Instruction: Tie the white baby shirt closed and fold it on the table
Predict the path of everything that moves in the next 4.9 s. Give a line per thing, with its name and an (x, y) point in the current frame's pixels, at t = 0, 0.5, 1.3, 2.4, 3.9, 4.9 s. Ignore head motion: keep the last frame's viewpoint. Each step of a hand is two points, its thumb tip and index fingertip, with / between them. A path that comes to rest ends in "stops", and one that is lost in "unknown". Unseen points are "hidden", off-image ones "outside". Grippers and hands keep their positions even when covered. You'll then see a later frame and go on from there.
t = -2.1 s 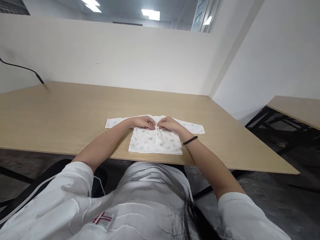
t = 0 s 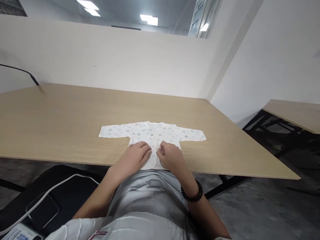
left hand: (151, 153)/(153, 153) (153, 149)/(155, 153) (155, 149)/(154, 155) (144, 146)/(145, 145) (104, 146)/(106, 139) (105, 133)/(102, 136)
right hand: (161, 151)/(161, 154) (160, 151)/(159, 152) (158, 153)/(158, 155) (173, 146)/(169, 142) (214, 136)/(211, 132) (196, 133)/(196, 128)

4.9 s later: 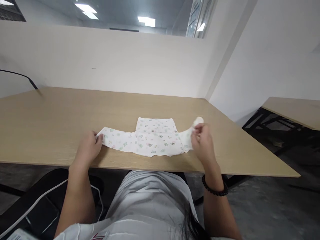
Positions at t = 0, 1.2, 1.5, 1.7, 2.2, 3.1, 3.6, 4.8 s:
white patterned baby shirt: (156, 137) (157, 136) (157, 136) (157, 136) (158, 149) (160, 145) (158, 144) (159, 146)
left hand: (103, 135)/(101, 138) (141, 151)/(139, 137) (142, 153)/(144, 139) (142, 154)/(145, 139) (139, 179)/(147, 156) (140, 143)/(139, 145) (137, 140)/(140, 129) (160, 167)/(156, 144)
right hand: (194, 133)/(194, 127) (162, 145)/(158, 145) (167, 142)/(164, 142) (168, 148)/(165, 148) (183, 180)/(178, 156) (183, 144)/(186, 151) (180, 140)/(181, 141) (165, 156)/(176, 140)

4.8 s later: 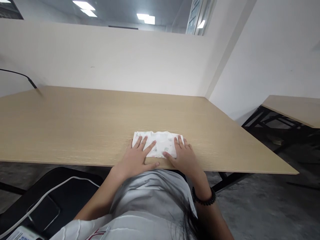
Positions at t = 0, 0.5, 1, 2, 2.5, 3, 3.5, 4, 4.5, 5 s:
white patterned baby shirt: (158, 144) (161, 158) (157, 220) (160, 220) (163, 196) (162, 199) (167, 206) (160, 188) (152, 192) (160, 192)
left hand: (160, 165)/(156, 142) (132, 165)/(142, 161) outside/(114, 238) (154, 203)/(148, 201) (138, 176)/(128, 180) (139, 181)/(130, 184) (162, 212)/(166, 209) (150, 188)/(150, 183) (150, 181)/(156, 185) (160, 193)/(163, 190)
right hand: (165, 154)/(175, 138) (190, 169)/(180, 160) unknown

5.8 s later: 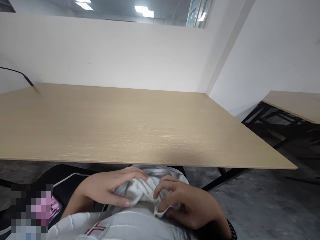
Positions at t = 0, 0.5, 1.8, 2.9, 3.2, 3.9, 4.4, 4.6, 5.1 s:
white patterned baby shirt: (147, 191) (156, 190) (157, 175) (155, 137) stops
left hand: (130, 207)/(149, 183) (135, 178)/(135, 185) (120, 157)/(112, 161) (158, 124)/(151, 125) (154, 127)/(150, 128) (158, 123)/(156, 124) stops
right hand: (169, 218)/(155, 220) (186, 182)/(177, 176) (204, 161)/(212, 165) (158, 136)/(164, 129) (162, 129)/(166, 127) (159, 123)/(160, 123) (159, 126)/(159, 124) (159, 127)/(158, 125) (159, 123)/(162, 125)

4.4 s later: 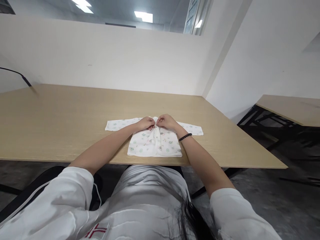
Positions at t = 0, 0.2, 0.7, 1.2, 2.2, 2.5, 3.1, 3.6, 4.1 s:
left hand: (155, 125)/(154, 127) (155, 125)/(153, 127) (157, 124)/(154, 127) (153, 125)/(150, 125) (156, 134)/(154, 133) (155, 134)/(152, 133) (155, 132)/(149, 131) (153, 133)/(149, 131) (148, 148)/(153, 144)
right hand: (157, 127)/(157, 125) (158, 128)/(157, 125) (158, 124)/(161, 126) (153, 125)/(159, 125) (158, 131)/(160, 132) (158, 131)/(158, 132) (156, 134)/(157, 132) (156, 133)/(161, 131) (159, 143)/(158, 145)

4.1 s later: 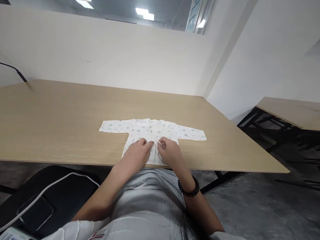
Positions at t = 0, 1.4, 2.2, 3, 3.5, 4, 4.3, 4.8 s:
white patterned baby shirt: (154, 137) (154, 138) (154, 142) (153, 94) (156, 143) stops
left hand: (149, 150)/(153, 146) (152, 147)/(151, 152) (116, 129)/(112, 128) (86, 92)/(83, 91) (101, 142)/(96, 143) (104, 132)/(93, 129) (116, 130)/(104, 125) (141, 164)/(144, 139)
right hand: (160, 145)/(159, 147) (158, 147)/(158, 149) (193, 133)/(192, 130) (225, 104)/(224, 105) (218, 153)/(219, 150) (188, 137)/(192, 128) (183, 144)/(179, 139) (176, 149)/(174, 144)

